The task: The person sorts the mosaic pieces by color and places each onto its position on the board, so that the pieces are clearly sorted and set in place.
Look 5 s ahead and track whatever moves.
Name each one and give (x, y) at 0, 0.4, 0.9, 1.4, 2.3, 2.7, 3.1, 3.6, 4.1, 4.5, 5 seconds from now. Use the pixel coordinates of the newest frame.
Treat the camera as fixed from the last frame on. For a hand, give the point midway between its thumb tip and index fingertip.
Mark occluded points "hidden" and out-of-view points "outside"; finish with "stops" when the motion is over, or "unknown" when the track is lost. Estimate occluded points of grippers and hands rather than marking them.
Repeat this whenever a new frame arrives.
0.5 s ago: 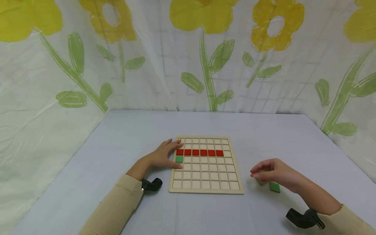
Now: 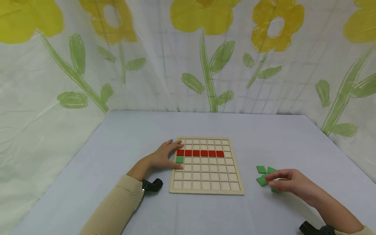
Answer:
green square mosaic tile: (274, 190) (274, 190) (275, 188) (275, 187) (274, 179) (268, 177) (253, 173) (236, 163) (218, 158) (205, 156) (193, 152)
right hand: (265, 181) (272, 183) (275, 186) (274, 187) (274, 177) (269, 175) (252, 171) (236, 162) (218, 157) (204, 154) (192, 149)

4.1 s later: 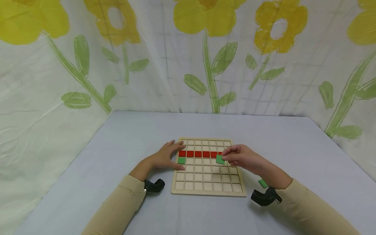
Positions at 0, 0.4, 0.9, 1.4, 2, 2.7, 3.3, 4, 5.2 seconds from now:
green square mosaic tile: (220, 159) (207, 157) (195, 153) (188, 154) (189, 160) stops
right hand: (220, 158) (206, 154) (194, 150) (187, 152) (189, 156) (189, 158) (187, 159) (193, 160) (227, 167)

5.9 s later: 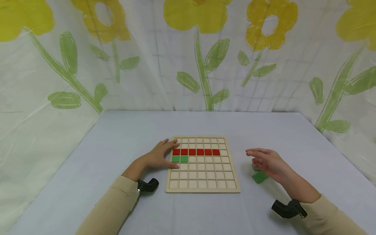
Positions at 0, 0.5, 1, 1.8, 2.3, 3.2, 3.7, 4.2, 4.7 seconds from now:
green square mosaic tile: (267, 169) (267, 169) (267, 169) (267, 168) (267, 168) (269, 169) (257, 164) (243, 159) (227, 152)
right hand: (246, 152) (259, 152) (262, 158) (263, 167) (264, 168) (266, 166) (253, 162) (239, 158) (224, 150)

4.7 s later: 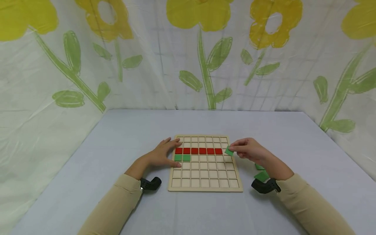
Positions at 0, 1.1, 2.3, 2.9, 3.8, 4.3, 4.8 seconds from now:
green square mosaic tile: (229, 151) (203, 155) (194, 157) stops
right hand: (227, 149) (199, 152) (191, 155) (191, 155) (196, 154) (210, 158) (222, 162)

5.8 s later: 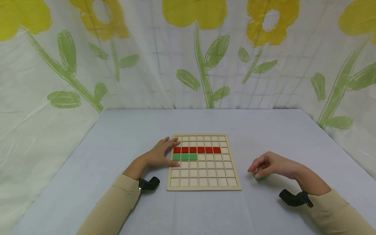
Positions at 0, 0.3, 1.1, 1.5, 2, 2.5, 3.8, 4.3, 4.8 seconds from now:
green square mosaic tile: hidden hidden (262, 173) (263, 173) (264, 172) (268, 172) (260, 163) (249, 158) (238, 152)
right hand: (252, 175) (258, 178) (263, 171) (262, 172) (263, 174) (266, 175) (259, 163) (249, 159) (236, 153)

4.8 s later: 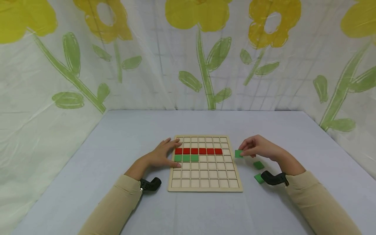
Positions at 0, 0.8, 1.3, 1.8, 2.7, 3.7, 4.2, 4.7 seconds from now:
green square mosaic tile: (239, 153) (218, 153) (210, 154) (204, 155) stops
right hand: (237, 154) (216, 151) (208, 151) (203, 153) (202, 156) (202, 156) (202, 155) (214, 154)

